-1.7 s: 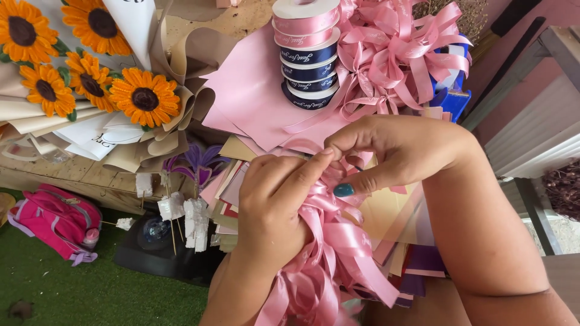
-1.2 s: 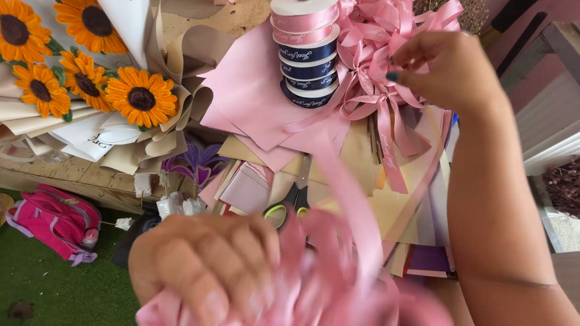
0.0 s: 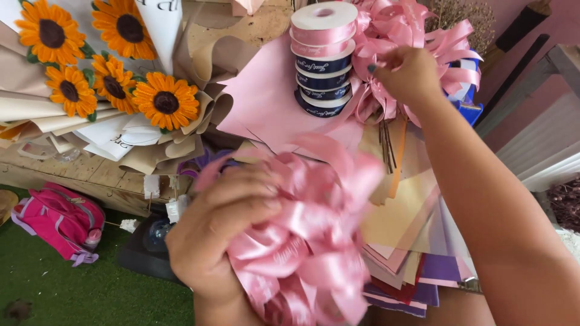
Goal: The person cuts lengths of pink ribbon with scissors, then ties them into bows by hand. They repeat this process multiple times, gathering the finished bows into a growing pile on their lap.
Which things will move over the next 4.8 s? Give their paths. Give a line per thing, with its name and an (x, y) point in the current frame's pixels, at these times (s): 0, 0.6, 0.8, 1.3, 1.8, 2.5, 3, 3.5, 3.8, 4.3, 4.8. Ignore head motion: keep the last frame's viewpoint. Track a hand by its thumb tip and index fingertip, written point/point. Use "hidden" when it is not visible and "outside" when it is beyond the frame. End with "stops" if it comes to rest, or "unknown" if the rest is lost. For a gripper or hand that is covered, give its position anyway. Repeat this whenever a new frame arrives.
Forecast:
bunch of pink ribbon bows: (304, 235) (306, 256) (304, 251) (307, 255) (324, 260) (318, 253) (341, 255) (347, 249) (355, 261) (363, 255) (356, 261)
pink ribbon bow: (376, 86) (322, 167) (309, 190) hidden hidden hidden hidden hidden hidden hidden hidden
pink ribbon bow: hidden hidden hidden (370, 84) (371, 206) (368, 212) hidden hidden hidden hidden hidden
pink ribbon bow: hidden hidden hidden hidden (363, 79) (361, 93) (367, 175) (344, 168) hidden hidden hidden
pink ribbon bow: hidden hidden hidden hidden hidden (420, 58) (420, 58) (443, 52) (390, 150) (394, 191) (383, 205)
pink ribbon bow: hidden hidden hidden hidden hidden hidden hidden hidden (380, 75) (381, 82) (393, 97)
left hand: (255, 214)/(276, 200) (291, 182)/(300, 191) (290, 180)/(306, 175) (327, 213)/(339, 216) (341, 203)/(351, 207) (363, 211)/(365, 213) (372, 203)/(377, 198) (363, 193)/(364, 208) (356, 200)/(386, 168) (359, 206)/(364, 213) (351, 212)/(365, 221)
right hand: (376, 64)/(384, 68) (329, 164)/(339, 162) (349, 156)/(338, 143) (377, 87)/(372, 81) (379, 177)/(365, 177) (378, 95)/(382, 105) (393, 201)/(358, 187) (409, 54)/(415, 50) (398, 143)/(407, 158) (380, 80)/(377, 69) (404, 73)/(406, 73)

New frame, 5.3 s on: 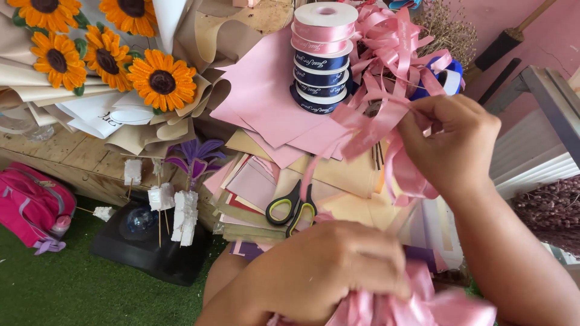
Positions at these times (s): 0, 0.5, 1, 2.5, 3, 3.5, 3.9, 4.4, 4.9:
bunch of pink ribbon bows: (399, 303) (358, 258) (388, 285) (362, 277) (362, 278) (352, 261) (347, 255) (328, 254) (337, 255)
pink ribbon bow: (388, 127) (379, 159) hidden hidden hidden hidden hidden hidden hidden
pink ribbon bow: hidden hidden (420, 99) (398, 190) (393, 154) (395, 194) (383, 195) (376, 195) (374, 198)
left hand: (386, 282)/(404, 292) (318, 207)/(339, 206) (374, 324)/(374, 316) (366, 224)/(363, 235) (348, 219)/(375, 226) (356, 182)/(386, 162) (359, 202)/(353, 207) (342, 206)/(334, 199) (344, 203)/(342, 200)
right hand: (415, 113)/(410, 115) (410, 126)/(410, 124) (473, 83)/(468, 96) (390, 222)/(377, 202) (407, 172)/(401, 156) (393, 225)/(372, 195) (380, 220)/(376, 210) (370, 178)/(367, 180) (384, 212)/(382, 209)

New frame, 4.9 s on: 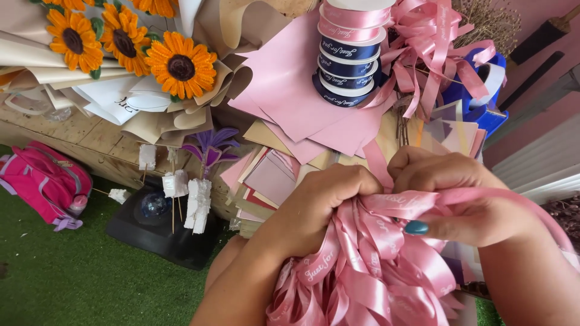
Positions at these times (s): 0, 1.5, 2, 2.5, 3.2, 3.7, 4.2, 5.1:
bunch of pink ribbon bows: (362, 267) (368, 231) (364, 233) (357, 216) outside (375, 314) (400, 271) (361, 192)
pink ribbon bow: hidden (416, 107) (380, 158) (366, 152) (427, 260) (399, 238) hidden hidden
pink ribbon bow: hidden hidden (433, 39) (412, 54) (430, 122) (454, 138) (427, 189) (333, 136)
left hand: (373, 211)/(371, 208) (380, 201)/(372, 199) (357, 178)/(375, 170) (362, 176)/(377, 173) (385, 317)/(366, 308) (394, 288)/(401, 292) (407, 202)/(401, 199) (309, 278)/(359, 225)
right hand: (420, 226)/(415, 219) (403, 123)/(427, 100) (411, 169)/(386, 128) (417, 41)/(410, 41) (465, 97)/(470, 66) (493, 73)/(521, 63) (393, 178)/(411, 159) (396, 41)/(394, 37)

